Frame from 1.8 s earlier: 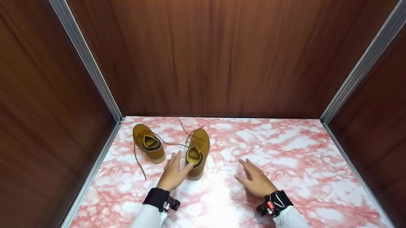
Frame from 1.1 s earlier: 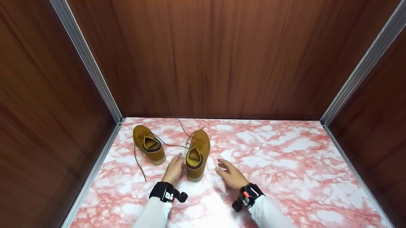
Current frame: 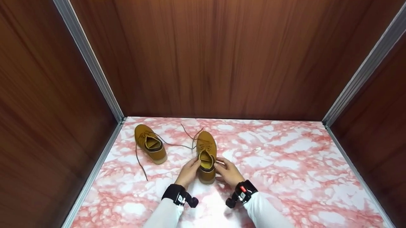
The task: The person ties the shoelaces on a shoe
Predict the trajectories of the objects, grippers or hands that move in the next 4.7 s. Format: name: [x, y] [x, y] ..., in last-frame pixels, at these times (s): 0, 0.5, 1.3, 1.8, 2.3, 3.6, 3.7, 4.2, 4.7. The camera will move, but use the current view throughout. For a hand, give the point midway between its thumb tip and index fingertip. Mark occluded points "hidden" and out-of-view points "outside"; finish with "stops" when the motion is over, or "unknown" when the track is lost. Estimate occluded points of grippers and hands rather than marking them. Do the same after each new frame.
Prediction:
tan suede shoe: [206, 157] [218, 163] [221, 169] [221, 169] [221, 169] [225, 175] stops
brown shoelace: [201, 144] [213, 151] [216, 156] [217, 156] [217, 157] [221, 162] [222, 162] [224, 162] [226, 162]
left hand: [203, 156] [217, 163] [219, 171] [219, 170] [215, 157] [218, 163] [218, 163] [216, 161] [215, 146]
right hand: [217, 159] [229, 165] [232, 172] [233, 172] [232, 157] [231, 162] [232, 161] [235, 155] [246, 145]

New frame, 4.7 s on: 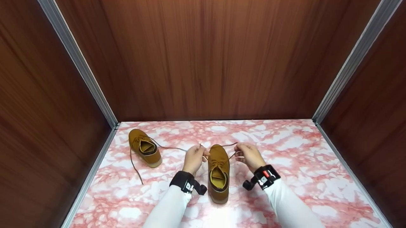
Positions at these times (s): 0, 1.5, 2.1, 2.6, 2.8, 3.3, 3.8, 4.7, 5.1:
brown shoelace: [219, 161] [229, 159] [230, 158] [230, 158] [230, 157] [228, 152] [227, 153] [225, 149] [226, 149]
left hand: [208, 147] [225, 148] [229, 143] [225, 151] [227, 155] [227, 155] [226, 150] [224, 148] [222, 144]
right hand: [239, 144] [249, 137] [249, 136] [248, 136] [245, 133] [228, 127] [241, 143] [237, 153] [240, 152]

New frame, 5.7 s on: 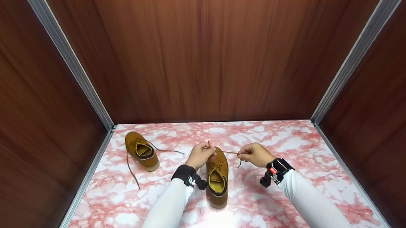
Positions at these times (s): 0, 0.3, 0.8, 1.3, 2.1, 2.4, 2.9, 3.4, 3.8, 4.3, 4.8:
brown shoelace: [224, 153] [224, 152] [223, 152] [224, 153] [220, 158] [219, 160] stops
left hand: [217, 148] [217, 150] [218, 151] [220, 153] [220, 153] [218, 153] [215, 155] stops
right hand: [241, 155] [241, 155] [235, 154] [233, 155] [227, 162] [227, 166] [238, 163] [231, 164] [230, 168] [232, 167] [243, 148]

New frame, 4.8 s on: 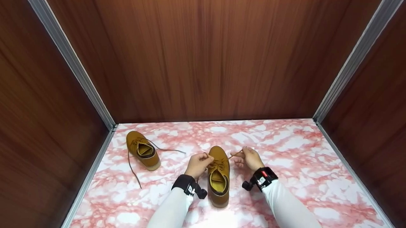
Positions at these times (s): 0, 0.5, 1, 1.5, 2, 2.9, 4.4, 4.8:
left hand: [216, 158] [216, 155] [216, 149] [213, 145] [210, 141] [209, 144] [197, 158] [198, 160]
right hand: [244, 147] [244, 142] [239, 144] [244, 142] [239, 142] [244, 144] [256, 159] [256, 160]

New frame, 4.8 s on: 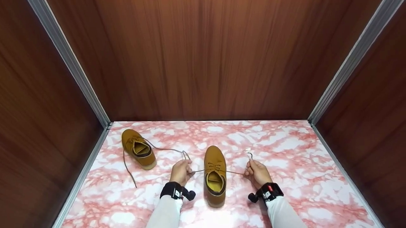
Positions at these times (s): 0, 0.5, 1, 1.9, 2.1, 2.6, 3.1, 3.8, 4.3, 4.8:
left hand: [194, 160] [195, 160] [195, 160] [195, 161] [196, 161] [197, 161] [200, 160] [202, 148] [211, 143] [212, 149]
right hand: [253, 161] [252, 160] [252, 160] [251, 161] [250, 161] [247, 159] [247, 159] [247, 148] [246, 145] [246, 141]

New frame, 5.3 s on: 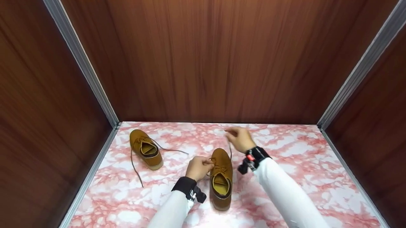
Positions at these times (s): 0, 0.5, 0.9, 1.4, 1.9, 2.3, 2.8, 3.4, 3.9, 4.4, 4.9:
left hand: [216, 162] [212, 162] [209, 159] [208, 157] [209, 158] [205, 157] [201, 151] [205, 154] [200, 157] stops
right hand: [229, 131] [235, 142] [225, 160] [215, 173] [221, 168] [222, 164] [224, 164] [224, 165] [223, 164] [226, 161] [230, 159]

